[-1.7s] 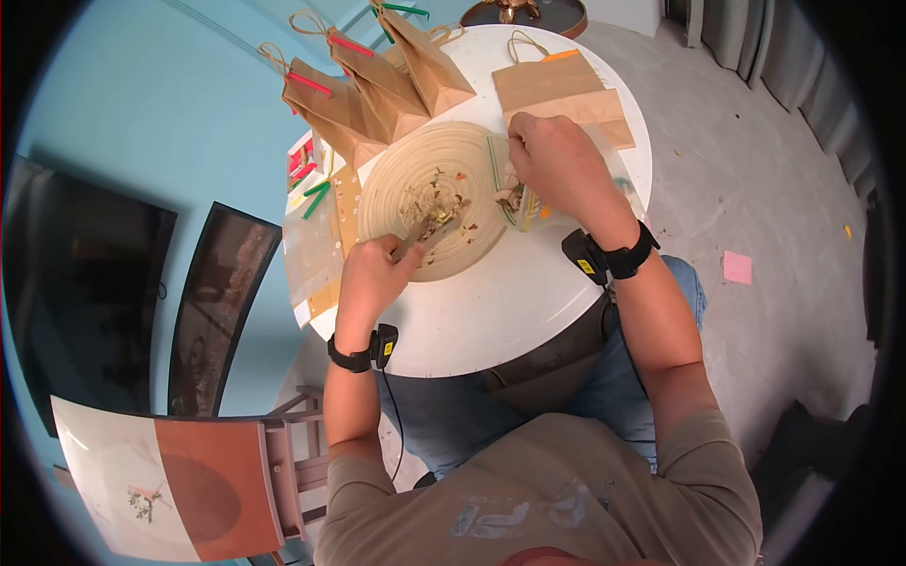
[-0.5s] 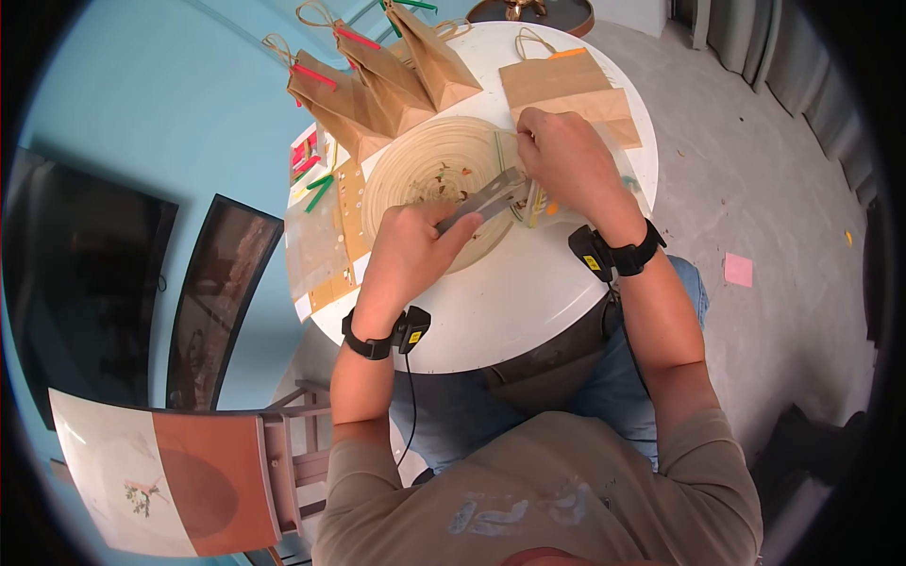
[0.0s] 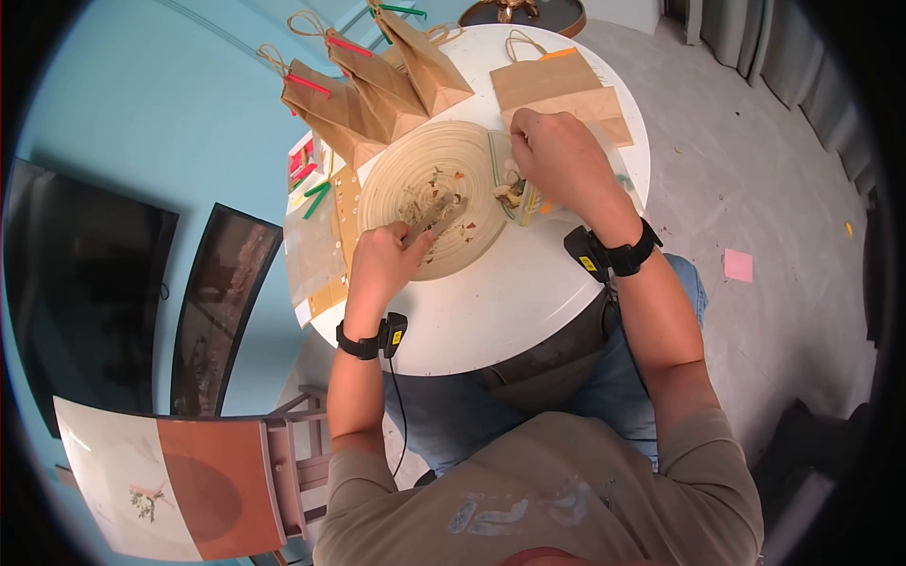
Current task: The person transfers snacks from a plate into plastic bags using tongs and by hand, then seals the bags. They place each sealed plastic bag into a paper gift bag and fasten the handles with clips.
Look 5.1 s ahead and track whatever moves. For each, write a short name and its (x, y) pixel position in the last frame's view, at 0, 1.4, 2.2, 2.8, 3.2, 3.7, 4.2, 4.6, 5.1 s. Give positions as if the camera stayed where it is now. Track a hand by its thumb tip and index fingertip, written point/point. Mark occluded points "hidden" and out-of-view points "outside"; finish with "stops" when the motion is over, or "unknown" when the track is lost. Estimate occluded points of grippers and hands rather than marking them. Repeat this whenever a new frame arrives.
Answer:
metal tongs: (432, 222) (422, 220) (444, 201) (428, 210) (400, 261) (403, 257) (449, 198) (399, 230) (397, 258)
left hand: (429, 237)/(409, 251) (412, 235)/(398, 246) (439, 213)/(423, 228) (419, 226)/(403, 239) (395, 278)/(377, 291) (394, 270)/(385, 285) (435, 221)/(420, 232) (394, 246)/(376, 259) (386, 277)/(374, 289)

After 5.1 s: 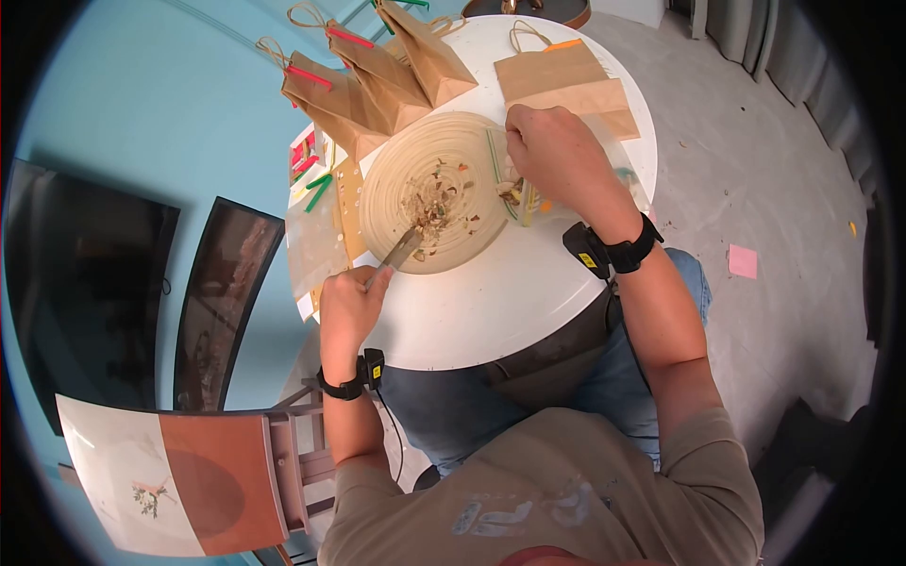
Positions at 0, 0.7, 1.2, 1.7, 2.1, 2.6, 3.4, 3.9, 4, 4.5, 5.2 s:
metal tongs: (399, 252) (391, 226) (399, 231) (481, 199) (387, 238) (394, 255) (393, 243) (451, 193) (487, 187) (420, 205) (416, 225)
left hand: (388, 271)/(376, 283) (385, 240)/(374, 256) (391, 244)/(381, 258) (461, 217)/(443, 219) (381, 254)/(364, 262) (388, 275)/(372, 279) (382, 262)/(372, 275) (431, 218)/(414, 232) (472, 209)/(451, 216) (412, 224)/(396, 232) (422, 240)/(402, 251)

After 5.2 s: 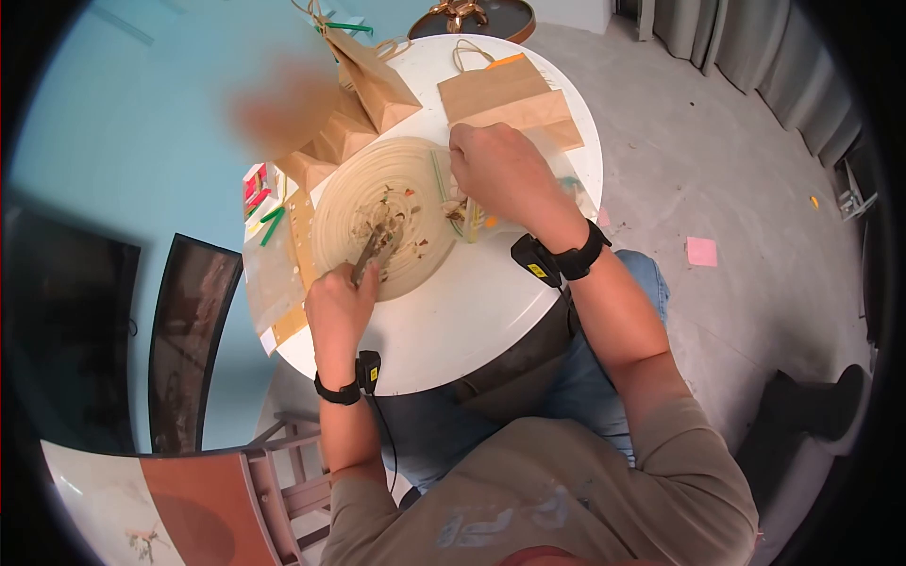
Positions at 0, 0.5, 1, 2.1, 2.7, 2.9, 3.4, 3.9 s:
metal tongs: (367, 253) (369, 261) (360, 248) (340, 296) (357, 255) (370, 256) (366, 244) (369, 223)
left hand: (373, 268)/(355, 280) (366, 277)/(352, 297) (350, 269)/(339, 280) (336, 314)/(321, 320) (355, 266)/(341, 281) (365, 273)/(351, 287) (357, 261)/(347, 277) (369, 240)/(355, 250)

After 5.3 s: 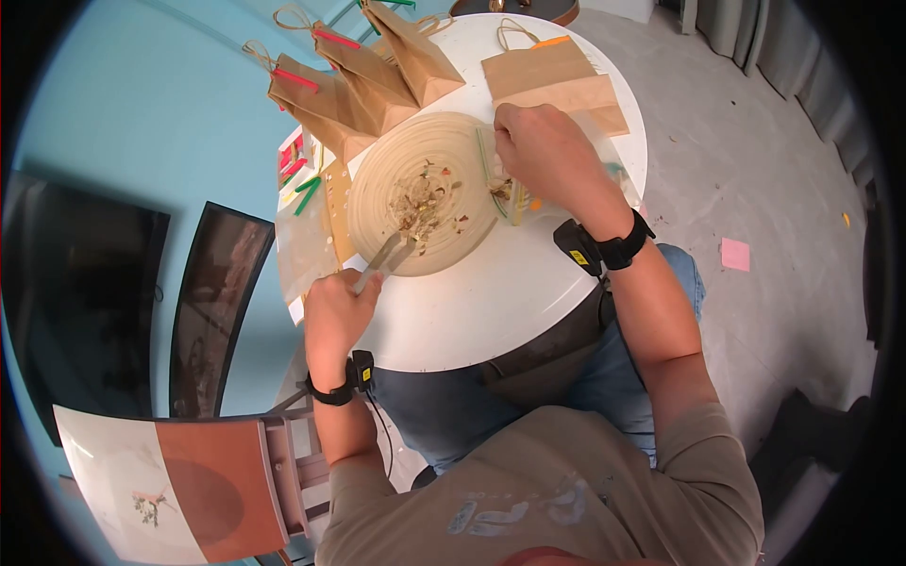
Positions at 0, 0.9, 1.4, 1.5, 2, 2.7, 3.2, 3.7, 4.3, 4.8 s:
metal tongs: (384, 260) (384, 226) (411, 192) (392, 196) (386, 208) (371, 225) stops
clear zip bag with orange flower print: (517, 192) (516, 192) (518, 183) (516, 178) (521, 150) (492, 273) (414, 263) (397, 248) (399, 283) (415, 290)
left hand: (377, 278)/(360, 290) (374, 244)/(364, 259) (413, 210)/(390, 224) (392, 214)/(373, 227) (384, 222)/(370, 241) (443, 273)/(397, 192) (356, 236)/(354, 247) (327, 242)/(321, 236) (356, 262)/(353, 258) (390, 267)/(387, 263)
right hand: (504, 129)/(510, 135) (505, 128)/(511, 135) (513, 123)/(516, 128) (517, 119)/(519, 126) (549, 85)/(547, 86) (480, 200)/(483, 206) (440, 159)/(426, 177) (425, 179)/(460, 185) (416, 244)/(418, 236) (432, 258)/(432, 242)

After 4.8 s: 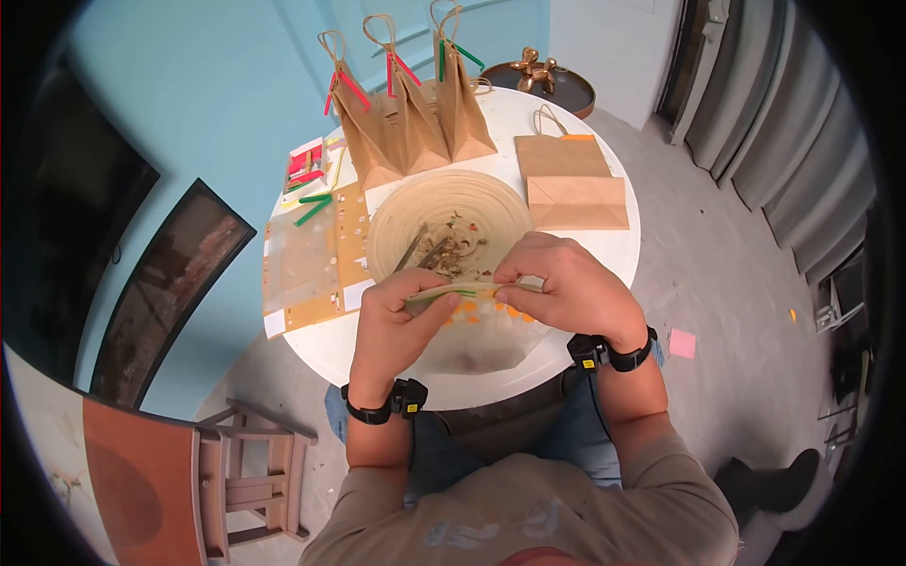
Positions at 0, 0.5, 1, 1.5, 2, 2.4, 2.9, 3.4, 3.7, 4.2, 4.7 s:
clear zip bag with orange flower print: (477, 323) (480, 324) (483, 329) (495, 330) (593, 275) (665, 267) (654, 265) (655, 311) (713, 435) (788, 256) (623, 212)
brown paper gift bag with orange clip: (571, 181) (571, 181) (571, 181) (571, 181) (571, 181) (571, 181) (563, 185) (594, 191) (625, 241) (499, 328) (516, 338)
left hand: (454, 298)/(450, 293) (463, 298)/(455, 293) (468, 300)/(461, 296) (479, 310)/(474, 304) (464, 213)/(482, 218) (542, 154)/(524, 135) (543, 163)/(531, 137) (547, 134)/(547, 133) (546, 183)/(532, 184) (459, 366)/(445, 358) (456, 368)/(442, 354)
right hand: (505, 296)/(506, 283) (508, 288)/(509, 281) (502, 302)/(504, 293) (504, 307)/(505, 298) (641, 265)/(640, 250) (702, 261)/(700, 249) (680, 265)/(684, 262) (695, 304)/(693, 297) (775, 380)/(777, 361) unknown

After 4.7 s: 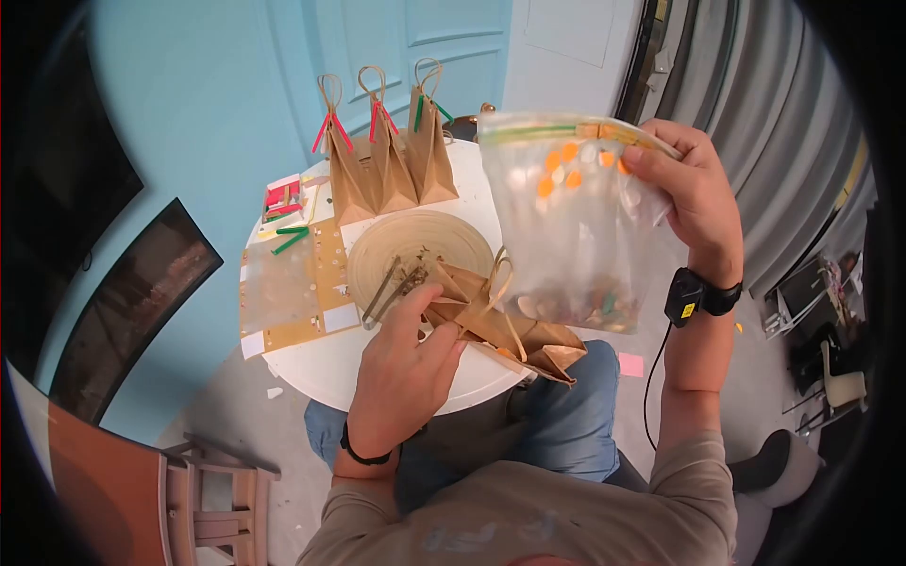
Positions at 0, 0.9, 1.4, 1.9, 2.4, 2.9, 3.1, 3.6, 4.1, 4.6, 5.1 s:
clear zip bag with orange flower print: (573, 219) (619, 239) (598, 253) (553, 226) (511, 255) (543, 232) (533, 244) (519, 249) (514, 267) (530, 286) (559, 310)
brown paper gift bag with orange clip: (498, 325) (500, 308) (498, 307) (517, 320) (525, 342) (524, 322) (526, 318) (541, 309) (538, 309) (533, 291) (550, 301)
left hand: (458, 345)/(448, 334) (455, 323)/(465, 306) (457, 318)/(466, 302) (479, 333)/(490, 316) (479, 328)/(485, 309) (466, 314)/(478, 298) (481, 316)/(490, 304) (476, 343)/(484, 331) (452, 328)/(458, 312) (464, 340)/(469, 326) (503, 351)/(514, 338)
right hand: (626, 146)/(623, 161) (667, 174)/(665, 190) (631, 177)/(634, 190) (606, 150)/(609, 169) (552, 222)/(563, 236) (582, 213)/(569, 219) (557, 238)/(553, 246) (554, 199)/(559, 197) (567, 240)/(573, 228) (594, 270)/(589, 261) (606, 258)/(611, 255)

